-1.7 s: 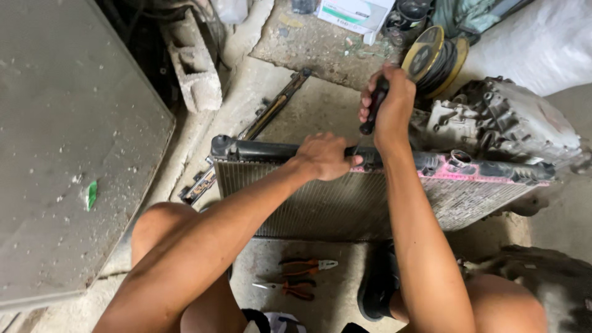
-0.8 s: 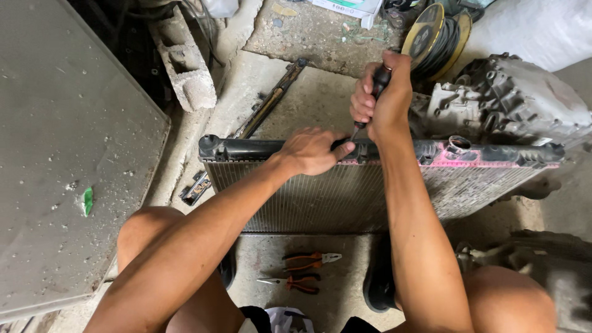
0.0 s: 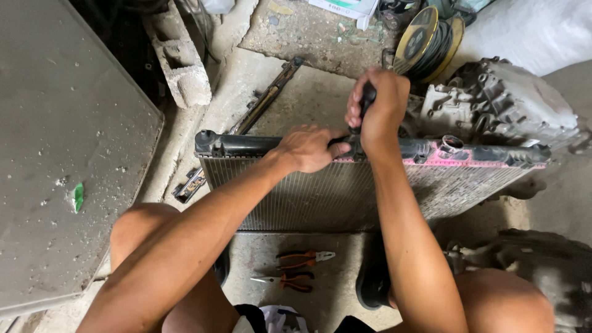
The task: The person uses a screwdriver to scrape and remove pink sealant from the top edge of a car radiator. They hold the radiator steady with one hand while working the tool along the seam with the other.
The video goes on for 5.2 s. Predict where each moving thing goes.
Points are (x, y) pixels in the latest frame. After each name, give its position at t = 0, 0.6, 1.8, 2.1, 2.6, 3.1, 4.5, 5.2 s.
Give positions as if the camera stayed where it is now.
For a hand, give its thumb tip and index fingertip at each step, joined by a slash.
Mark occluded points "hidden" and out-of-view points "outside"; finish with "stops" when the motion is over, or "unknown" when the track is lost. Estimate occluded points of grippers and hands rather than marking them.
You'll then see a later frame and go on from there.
black and red screwdriver: (361, 113) (374, 116) (372, 104) (368, 108) (361, 108) (358, 100) (358, 101) (392, 131)
left hand: (350, 147)/(344, 140) (353, 147)/(339, 142) (346, 135)/(338, 141) (348, 132)/(337, 142) (353, 141)/(345, 138) (352, 134)/(340, 142) (349, 163)/(342, 134) (327, 172)/(330, 139)
right hand: (377, 67)/(364, 97) (403, 68)/(381, 96) (396, 47)/(378, 77) (398, 55)/(375, 84) (388, 56)/(367, 85) (383, 32)/(364, 64) (377, 36)/(361, 69) (373, 135)/(404, 146)

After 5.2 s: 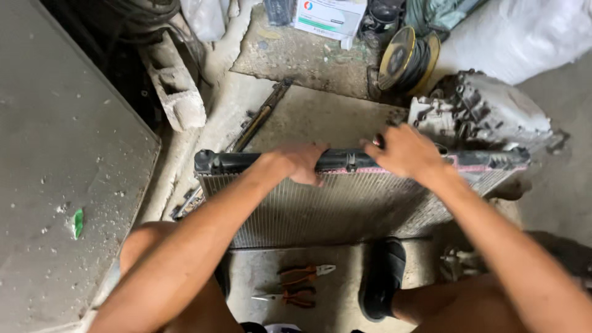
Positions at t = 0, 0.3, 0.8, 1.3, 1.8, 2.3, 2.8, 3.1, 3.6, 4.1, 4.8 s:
black and red screwdriver: (381, 142) (400, 148) (372, 172) (358, 134) (303, 142) (295, 151) (296, 154) (299, 149) (309, 145) (306, 146) (327, 140)
orange-handled needle-nose pliers: (285, 297) (285, 297) (285, 297) (285, 297) (285, 297) (285, 297) (284, 296) (301, 300) hidden hidden hidden
left hand: (322, 184)/(323, 153) (309, 164)/(306, 155) (347, 147)/(320, 144) (369, 147)/(362, 148) (315, 158)/(306, 151) (305, 167)/(304, 159) (306, 167)/(302, 162) (302, 161)/(307, 152) (309, 157)/(311, 152) (307, 156)/(313, 152) (331, 153)/(338, 142)
right hand: (363, 146)/(393, 156) (382, 144)/(393, 147) (360, 111)/(352, 131) (438, 99)/(440, 87) (372, 271)/(371, 272) (301, 284)/(301, 285) (296, 290)/(296, 292) (312, 292)/(312, 294) (356, 312)/(356, 315) outside (506, 273)/(501, 278)

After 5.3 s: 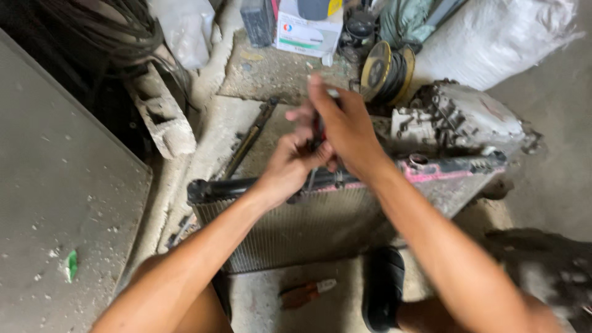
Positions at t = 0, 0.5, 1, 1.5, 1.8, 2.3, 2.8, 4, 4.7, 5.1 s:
black and red screwdriver: (319, 137) (373, 154) (356, 159) (369, 158) (364, 158) (350, 142) (344, 139) (349, 152) (336, 137) (360, 148)
left hand: (337, 150)/(343, 147) (317, 172)/(303, 154) (323, 186)/(313, 175) (326, 179)/(310, 170) (327, 179)/(311, 170) (326, 185)/(312, 172) (317, 197)/(312, 169) (324, 194)/(312, 169) (321, 196)/(311, 171) (326, 194)/(313, 167)
right hand: (322, 82)/(308, 113) (414, 120)/(389, 132) (362, 130)/(352, 143) (392, 128)/(370, 155) (387, 127)/(366, 151) (372, 94)/(357, 123) (356, 85)/(348, 112) (370, 124)/(347, 147) (353, 89)/(338, 122) (394, 124)/(359, 145)

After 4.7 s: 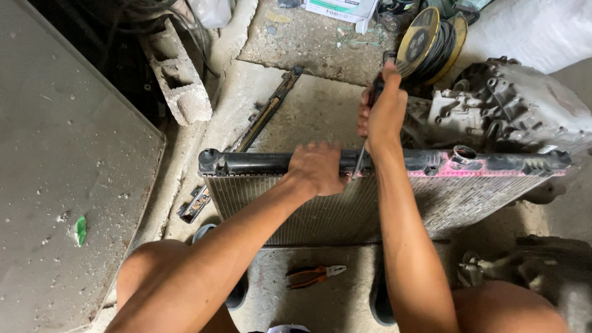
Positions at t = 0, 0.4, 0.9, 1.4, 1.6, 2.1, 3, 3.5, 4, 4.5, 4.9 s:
black and red screwdriver: (369, 120) (397, 136) (384, 136) (380, 114) (394, 129) (397, 146) (388, 137) (393, 141) (388, 129) (393, 135) (382, 136)
left hand: (343, 185)/(333, 155) (348, 183)/(336, 151) (366, 175)/(337, 166) (365, 166)/(337, 155) (371, 163)/(340, 148) (367, 169)/(338, 149) (362, 170)/(337, 151) stops
right hand: (398, 63)/(373, 102) (445, 111)/(395, 132) (418, 106)/(382, 124) (408, 73)/(379, 109) (431, 92)/(393, 120) (437, 121)/(398, 137) (416, 108)/(382, 131) (420, 115)/(386, 141) (418, 98)/(383, 124) (428, 112)/(397, 128) (412, 107)/(376, 134)

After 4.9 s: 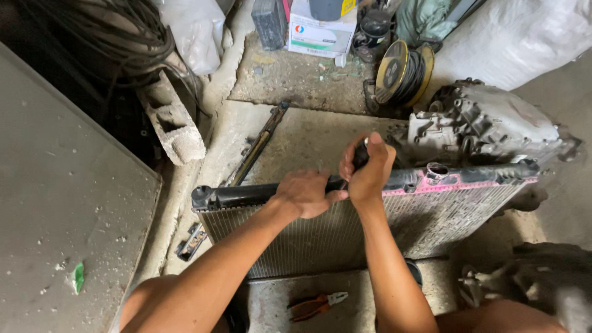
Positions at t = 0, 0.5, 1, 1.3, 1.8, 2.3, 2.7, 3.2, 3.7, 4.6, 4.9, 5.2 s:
black and red screwdriver: (358, 162) (347, 135) (344, 149) (344, 135) (367, 154) (359, 148) (351, 134) (343, 127) (357, 139) (353, 136) (356, 143) (357, 150)
left hand: (347, 195)/(325, 178) (347, 184)/(330, 174) (352, 192)/(331, 188) (351, 190)/(324, 189) (354, 189)/(321, 182) (348, 182)/(324, 189) (347, 170)/(325, 183) (344, 167)/(326, 179) (352, 182)/(330, 182) (352, 180)/(330, 181) (356, 186)/(329, 185) (357, 189)/(328, 184)
right hand: (379, 134)/(353, 160) (367, 96)/(346, 127) (349, 94)/(338, 125) (363, 90)/(343, 120) (397, 119)/(367, 143) (385, 115)/(358, 141) (378, 90)/(352, 122) (367, 73)/(346, 105) (380, 97)/(356, 129) (372, 87)/(352, 119) (379, 105)/(356, 135) (382, 113)/(356, 143)

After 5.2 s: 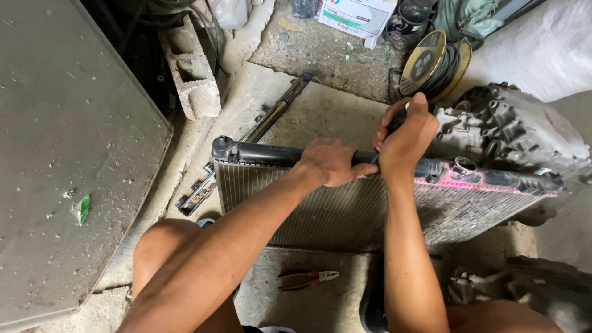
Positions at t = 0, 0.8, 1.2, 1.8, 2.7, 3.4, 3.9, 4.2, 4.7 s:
black and red screwdriver: (391, 130) (400, 132) (402, 138) (394, 120) (382, 118) (403, 144) (407, 132) (393, 119) (399, 127)
left hand: (378, 172)/(346, 163) (380, 174)/(352, 150) (378, 176)/(352, 155) (379, 172)/(356, 151) (377, 170)/(360, 150) (379, 173)/(355, 154) (379, 169)/(352, 150) (377, 167)/(353, 158) (376, 171)/(354, 157)
right hand: (427, 94)/(391, 122) (438, 98)/(402, 122) (441, 111)/(402, 133) (430, 75)/(399, 98) (408, 72)/(387, 91) (438, 114)/(407, 130) (446, 94)/(411, 123) (430, 73)/(400, 105) (436, 92)/(403, 119)

